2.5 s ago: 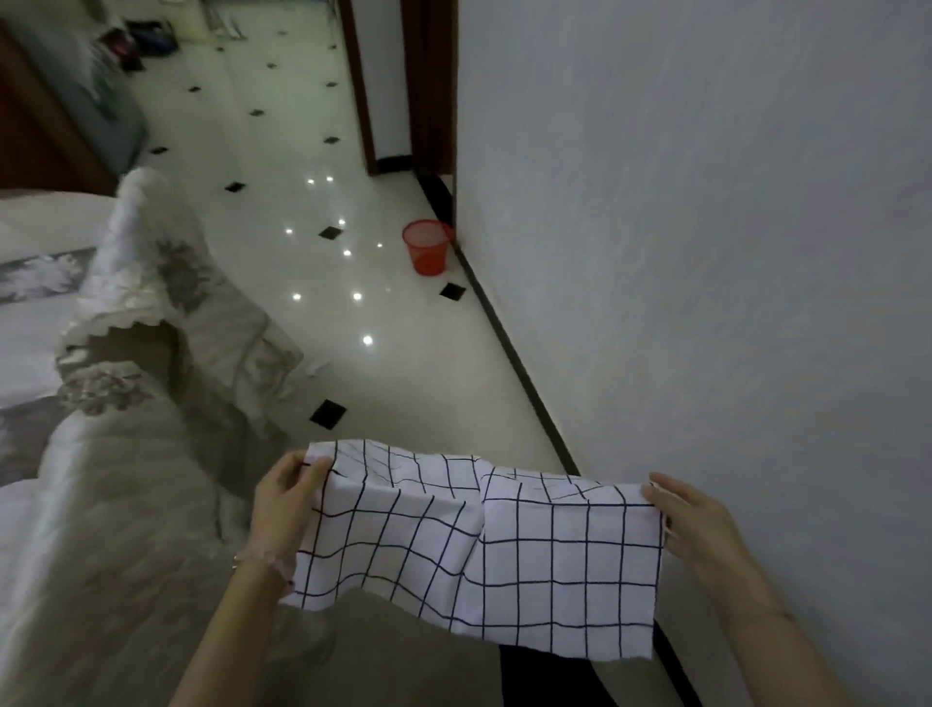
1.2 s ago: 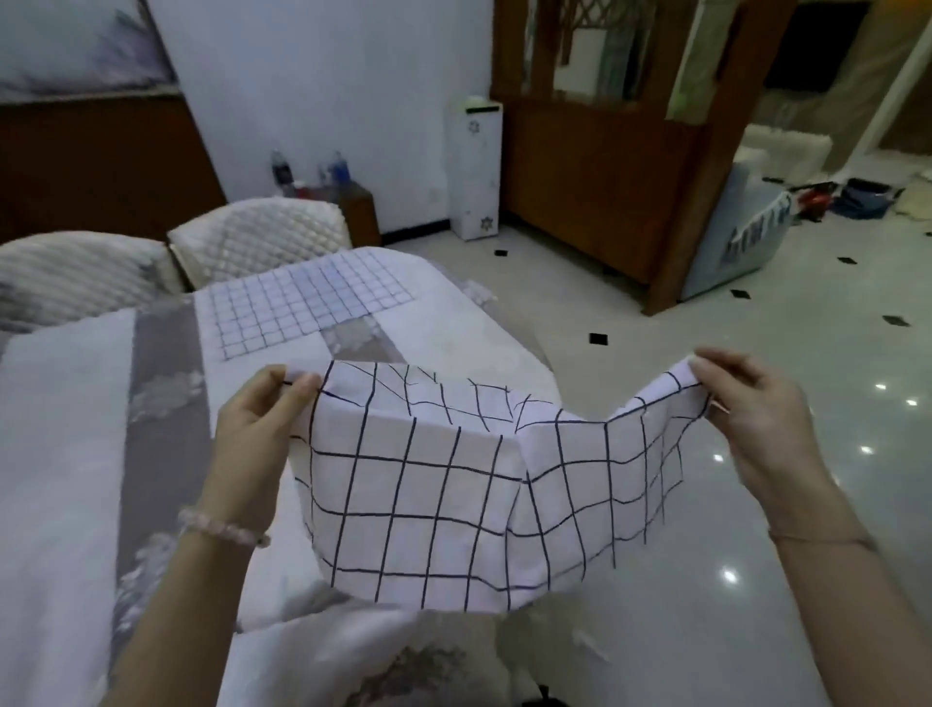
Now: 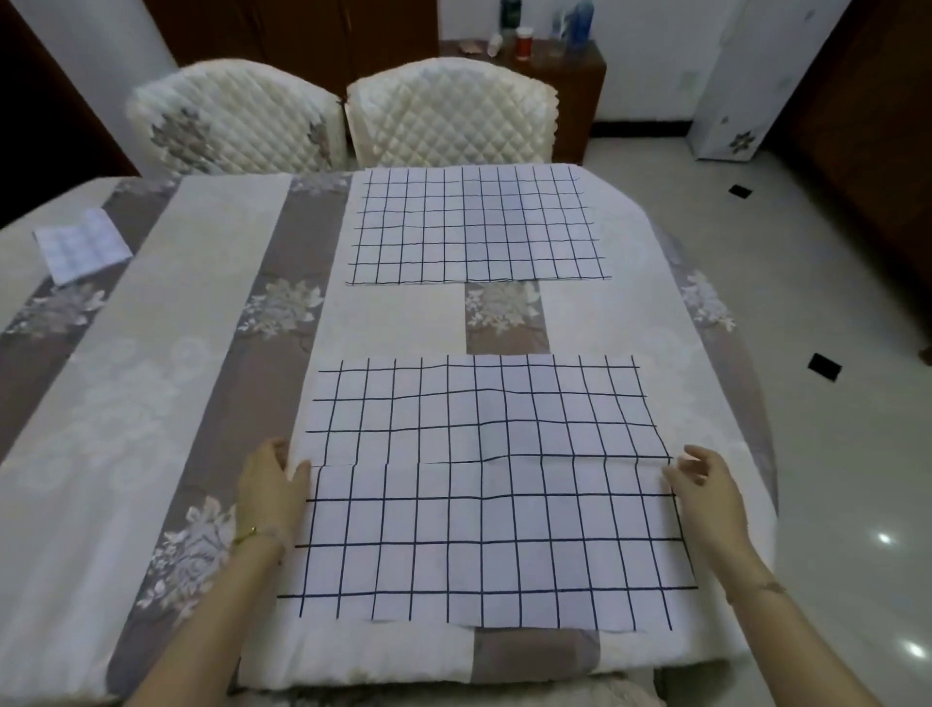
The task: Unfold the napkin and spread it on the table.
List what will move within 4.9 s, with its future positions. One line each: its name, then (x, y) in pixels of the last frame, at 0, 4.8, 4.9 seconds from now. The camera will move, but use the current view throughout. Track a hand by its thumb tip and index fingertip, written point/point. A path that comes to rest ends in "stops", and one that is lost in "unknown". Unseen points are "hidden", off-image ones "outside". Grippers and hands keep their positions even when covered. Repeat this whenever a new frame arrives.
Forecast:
white napkin with black grid: (485, 484) hidden outside
right hand: (664, 468)/(680, 447) outside outside

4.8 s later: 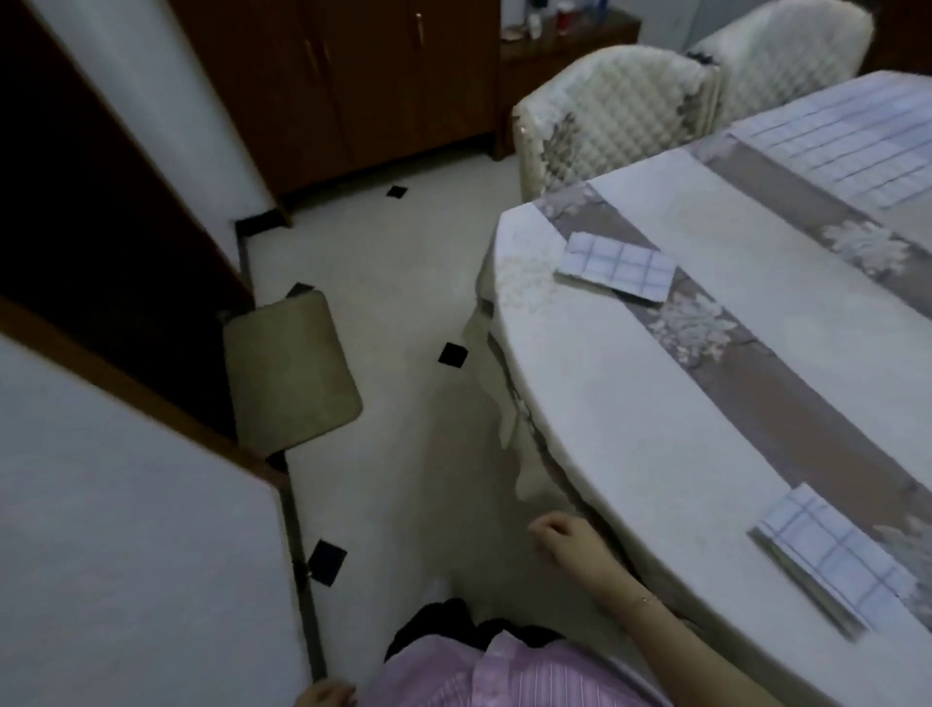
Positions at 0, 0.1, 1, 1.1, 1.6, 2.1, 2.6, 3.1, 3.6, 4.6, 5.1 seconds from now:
white napkin with black grid: (834, 554) (834, 554) (834, 554) (813, 537) (794, 553) (694, 508) (678, 455) (677, 466) (657, 456) (693, 468) (668, 459)
right hand: (537, 532)/(528, 536) (555, 525)/(544, 529) (845, 569)/(881, 557) (852, 556)/(873, 537) (830, 580)/(835, 578) (722, 529)/(728, 526) (701, 447)/(684, 450) (698, 486)/(694, 485) (731, 500)/(718, 492) (730, 469)/(721, 457) (801, 476)/(788, 471)

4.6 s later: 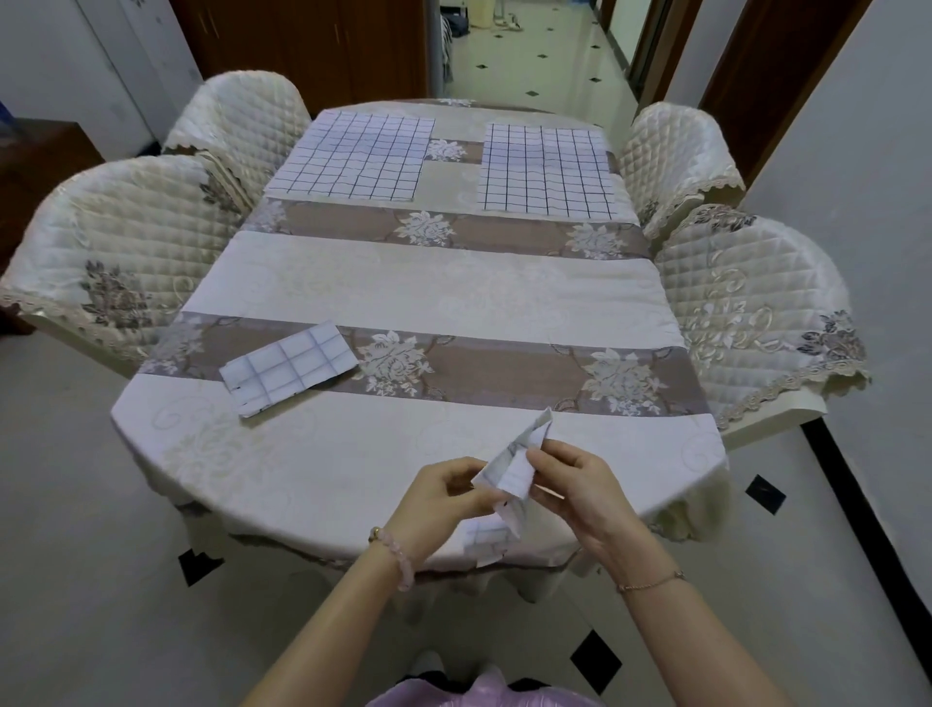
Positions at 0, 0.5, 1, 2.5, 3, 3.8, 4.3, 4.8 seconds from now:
white napkin with black grid: (510, 478) (489, 487) (504, 469) (463, 429) (469, 447) (472, 452) (468, 432) (464, 468)
left hand: (499, 490)/(508, 483) (407, 403)/(413, 421) (420, 504)/(411, 506) (321, 357)/(324, 371) (420, 490)/(419, 476) (514, 463)/(510, 473) (321, 302)/(326, 314) (328, 364)/(332, 377)
right hand: (524, 452)/(513, 450) (554, 415)/(546, 419) (562, 414)/(556, 413) (589, 369)/(589, 380) (591, 398)/(582, 400) (571, 480)/(564, 478) (639, 386)/(626, 410) (605, 365)/(607, 368)

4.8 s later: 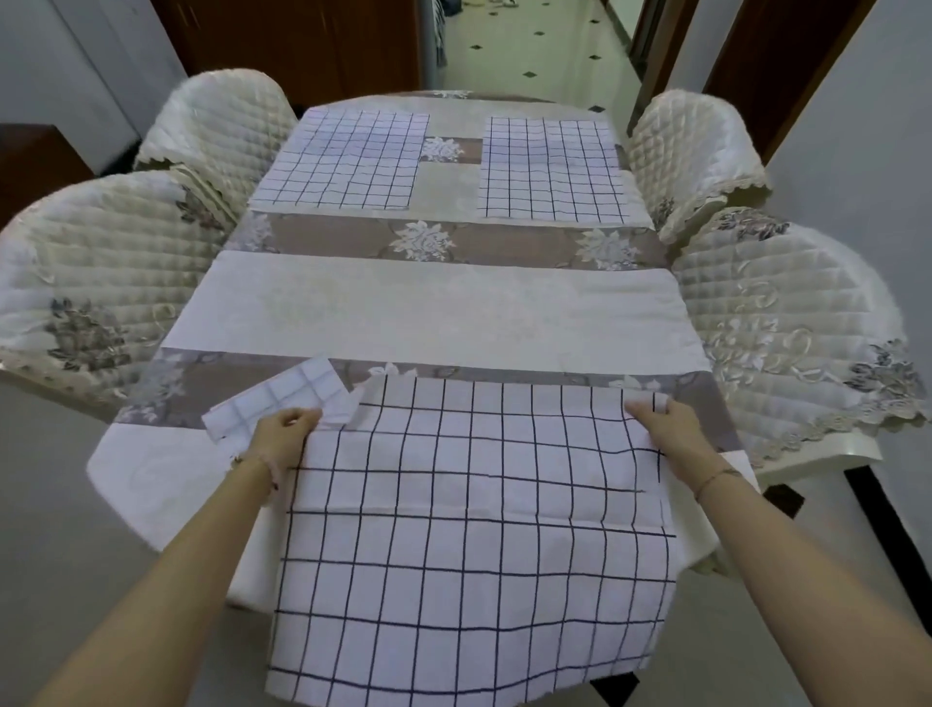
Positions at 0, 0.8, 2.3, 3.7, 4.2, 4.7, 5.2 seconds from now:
white napkin with black grid: (473, 525) (484, 568) outside outside (831, 241) (679, 262) (583, 330)
left hand: (320, 412)/(324, 425) (322, 538)/(302, 525) outside outside (872, 298)/(871, 280) (682, 345)/(646, 345) (565, 422)/(539, 452)
right hand: (627, 402)/(628, 403) (652, 585)/(664, 627) outside outside (749, 123)/(716, 114) (614, 143)/(586, 124) (539, 238)/(525, 238)

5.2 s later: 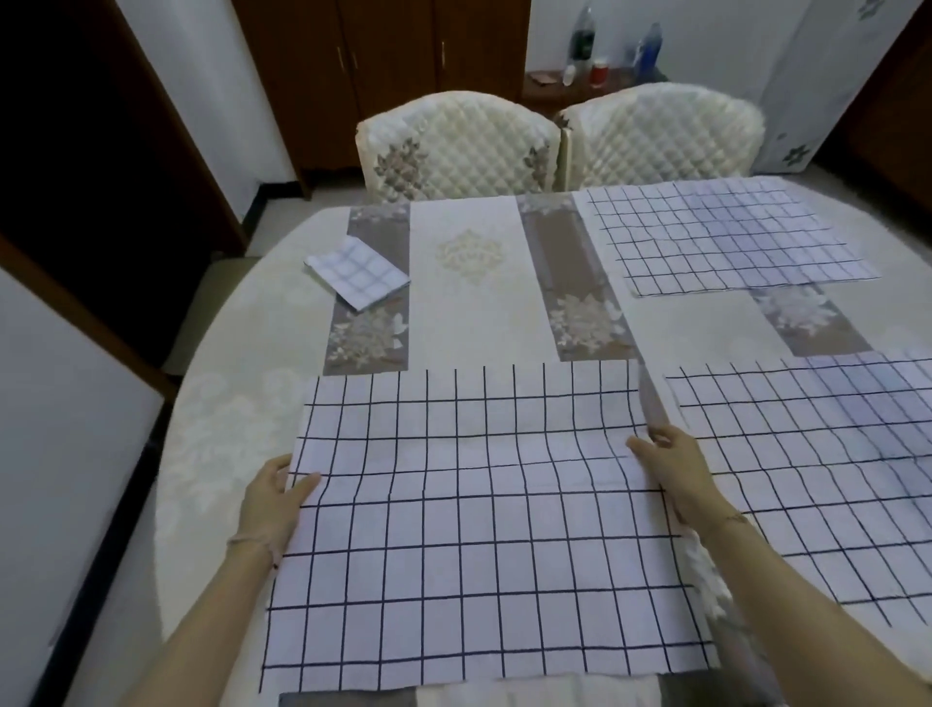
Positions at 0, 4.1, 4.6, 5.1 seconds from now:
right hand: (628, 439)/(637, 428) (74, 474)/(50, 481) (171, 473)/(148, 471) unknown

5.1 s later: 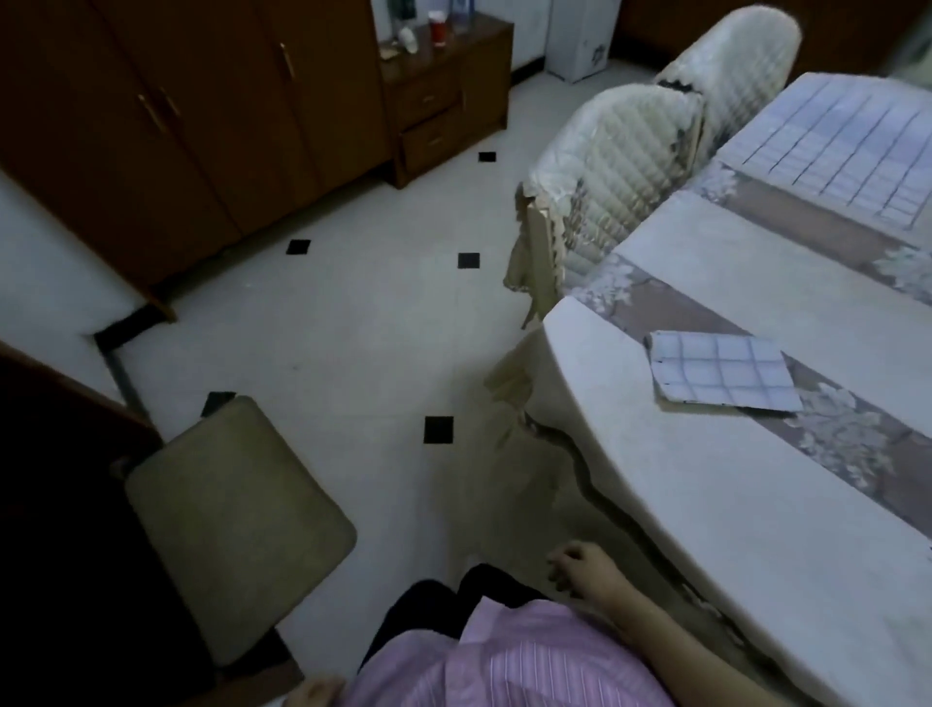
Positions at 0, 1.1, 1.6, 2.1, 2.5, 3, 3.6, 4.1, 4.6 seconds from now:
white napkin with black grid: (724, 370) (714, 369) (705, 375) (724, 384) (743, 356) (699, 363) (665, 391) (632, 405) (630, 369)

